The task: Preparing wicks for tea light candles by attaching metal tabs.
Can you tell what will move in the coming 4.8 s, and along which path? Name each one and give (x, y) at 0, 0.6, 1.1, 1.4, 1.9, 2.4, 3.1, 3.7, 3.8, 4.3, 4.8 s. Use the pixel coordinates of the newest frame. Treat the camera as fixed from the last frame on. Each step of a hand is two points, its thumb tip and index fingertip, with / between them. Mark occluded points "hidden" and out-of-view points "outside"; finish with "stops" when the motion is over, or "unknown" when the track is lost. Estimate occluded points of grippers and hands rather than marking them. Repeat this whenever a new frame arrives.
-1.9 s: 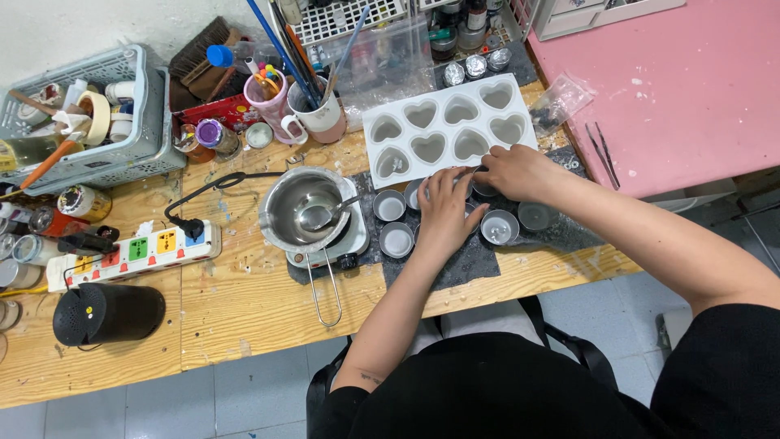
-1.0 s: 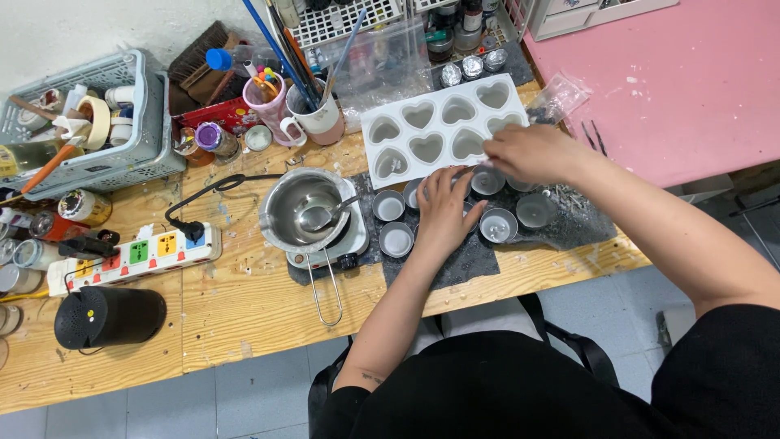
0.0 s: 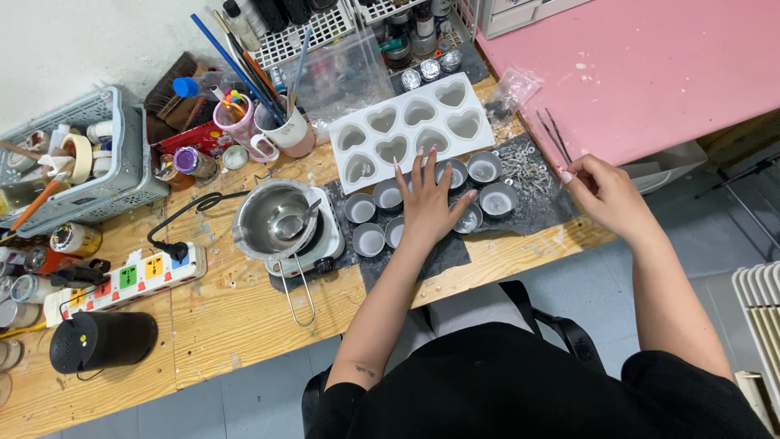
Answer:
short wick with metal tab: hidden hidden hidden (537, 176) (532, 178) (486, 207) (430, 175) (404, 176) (404, 177) (405, 179) (419, 185)
left hand: (474, 194)/(447, 166) (475, 195)/(444, 160) (462, 196)/(454, 172) (516, 223)/(515, 202) (525, 200)/(520, 179) (477, 213)/(477, 201) (416, 200)/(404, 173) (405, 201)/(397, 180) (405, 201)/(397, 180) (406, 201)/(397, 182) (409, 193)/(405, 174)
right hand: (567, 178)/(571, 174) (545, 179)/(551, 167) (533, 176)/(547, 161) (538, 178)/(548, 169) (538, 175)/(547, 164) (496, 206)/(498, 201) (437, 183)/(440, 176) (427, 181)/(413, 176) (425, 181)/(412, 178) (424, 185)/(410, 181) (451, 154)/(460, 143)

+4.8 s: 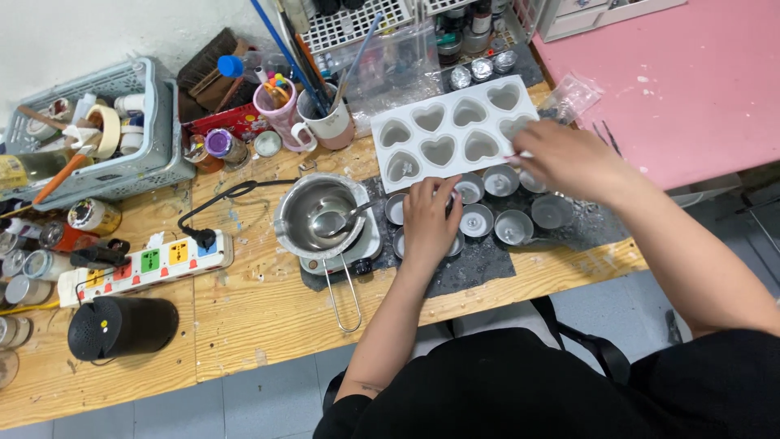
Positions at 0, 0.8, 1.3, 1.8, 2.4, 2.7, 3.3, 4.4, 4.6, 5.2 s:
short wick with metal tab: hidden (589, 209) (594, 199) (550, 252) (474, 241) (448, 239) stops
left hand: (460, 200)/(458, 179) (588, 269)/(574, 251) (591, 242)/(584, 236) (541, 244)/(544, 258) (465, 264)/(442, 241) (459, 259)/(433, 234) stops
right hand: (512, 163)/(522, 152) (591, 211)/(613, 197) (607, 206)/(611, 201) (556, 249)/(554, 249) (485, 243)/(486, 232) (459, 241)/(463, 233) (450, 243)/(455, 237) (455, 245)/(453, 236) stops

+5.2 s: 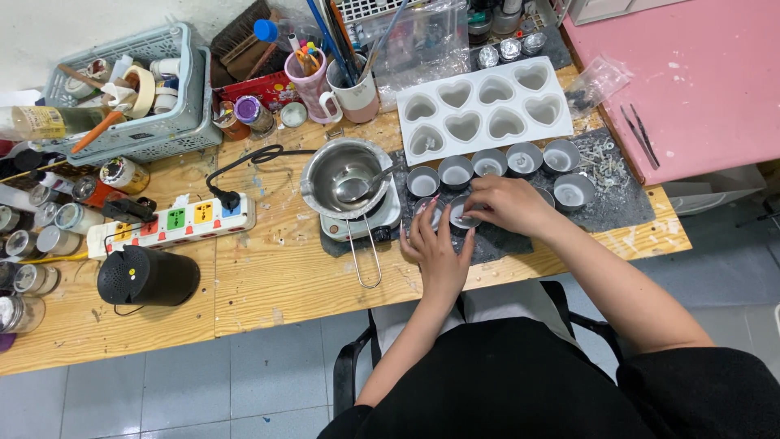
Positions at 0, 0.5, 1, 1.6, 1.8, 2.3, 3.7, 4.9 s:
short wick with metal tab: hidden hidden hidden hidden hidden hidden (612, 164) (541, 225)
left hand: (473, 233)/(448, 209) (473, 234)/(448, 210) (472, 234)/(447, 209) (474, 234)/(454, 210) (473, 234)/(455, 212) (472, 233)/(454, 211) (470, 241)/(464, 219) (541, 224)/(533, 227)
right hand: (472, 218)/(470, 210) (472, 215)/(472, 209) (469, 216)/(472, 209) (470, 207)/(476, 205) (470, 207)/(477, 205) (468, 209)/(474, 206) (614, 168)/(620, 160) (547, 225)/(555, 219)

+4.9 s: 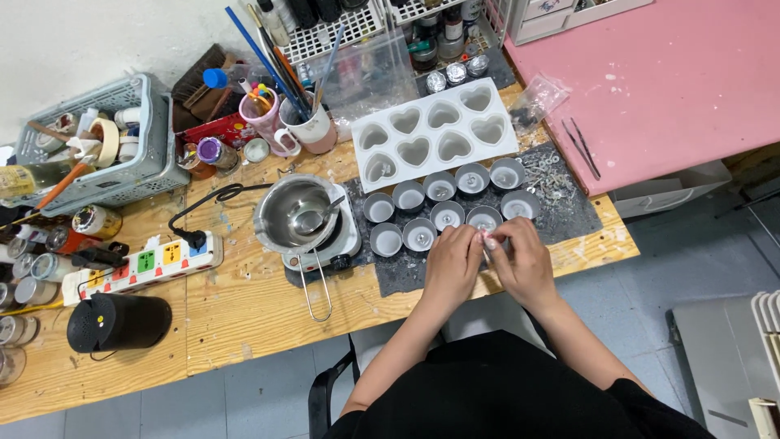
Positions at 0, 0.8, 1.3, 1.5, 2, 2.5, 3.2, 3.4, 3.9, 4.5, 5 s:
short wick with metal tab: (484, 239) (454, 208) (432, 199) (423, 190) (403, 189) (396, 190) (400, 193) (399, 193) (400, 194) (406, 200) (406, 200)
left hand: (482, 238)/(477, 242) (447, 213)/(452, 209) (430, 212)/(427, 198) (418, 207)/(409, 188) (410, 214)/(393, 190) (408, 213)/(394, 188) (410, 214)/(393, 189) (410, 215)/(393, 190) (412, 214)/(393, 190) (417, 214)/(405, 197) (420, 216)/(406, 197)
right hand: (490, 239)/(496, 233) (465, 217)/(467, 208) (444, 205)/(444, 198) (437, 198)/(437, 190) (423, 190)/(417, 187) (415, 193)/(409, 190) (416, 196)/(405, 192) (416, 194)/(405, 189) (415, 196)/(402, 192) (494, 166)/(493, 157) (589, 191)/(597, 186)

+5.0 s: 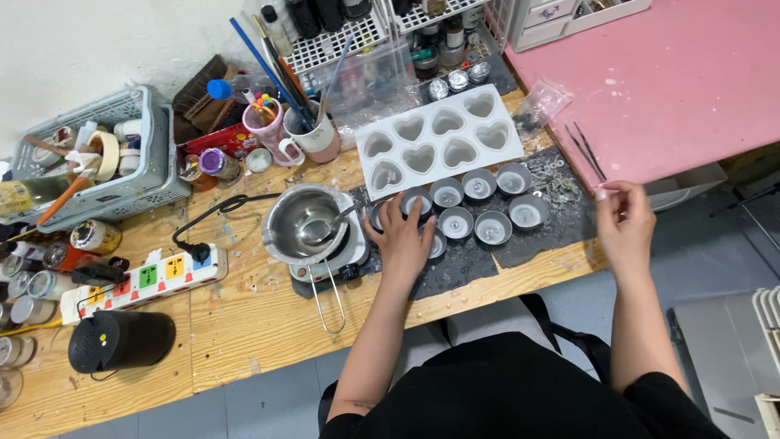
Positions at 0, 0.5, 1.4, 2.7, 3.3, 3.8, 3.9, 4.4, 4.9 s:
short wick with metal tab: hidden (563, 182) (587, 176) (569, 187) (521, 215) (504, 221) (500, 224) (468, 240) (445, 252)
left hand: (434, 222)/(418, 202) (446, 219)/(435, 198) (547, 215)/(542, 193) (531, 198)/(527, 191) (518, 216)/(515, 208) (494, 225)/(493, 217) (490, 226)/(490, 216) (462, 252)/(460, 240) (443, 264)/(436, 253)
right hand: (603, 192)/(610, 188) (562, 193)/(567, 177) (593, 177)/(598, 175) (571, 195)/(577, 189) (524, 214)/(525, 220) (512, 218)/(511, 221) (509, 222)/(509, 223) (477, 241)/(479, 238) (452, 254)/(454, 248)

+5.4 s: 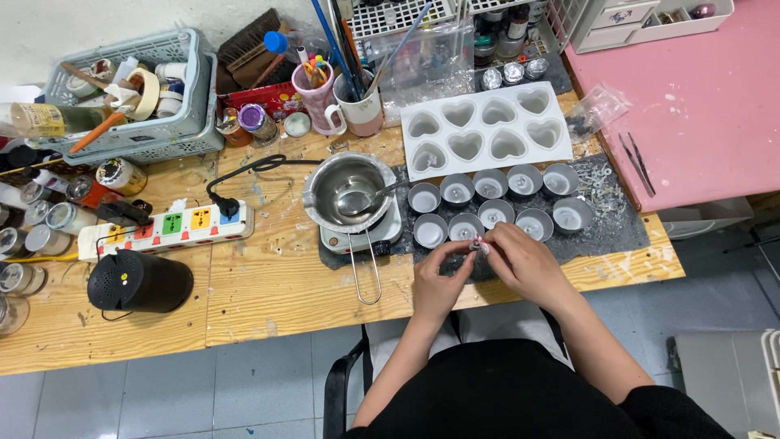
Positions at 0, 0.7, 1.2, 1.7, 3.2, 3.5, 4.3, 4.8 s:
short wick with metal tab: (478, 244) (471, 249) (434, 227) (426, 224) (431, 224) stops
left hand: (474, 256)/(468, 243) (470, 257)/(465, 247) (447, 260)/(443, 251) stops
right hand: (485, 251)/(488, 244) (484, 254)/(483, 241) (451, 233)/(442, 223) (444, 230)/(432, 223) (434, 221)/(438, 218) (435, 224)/(441, 220) (434, 227)/(437, 220) (440, 229)/(442, 222)

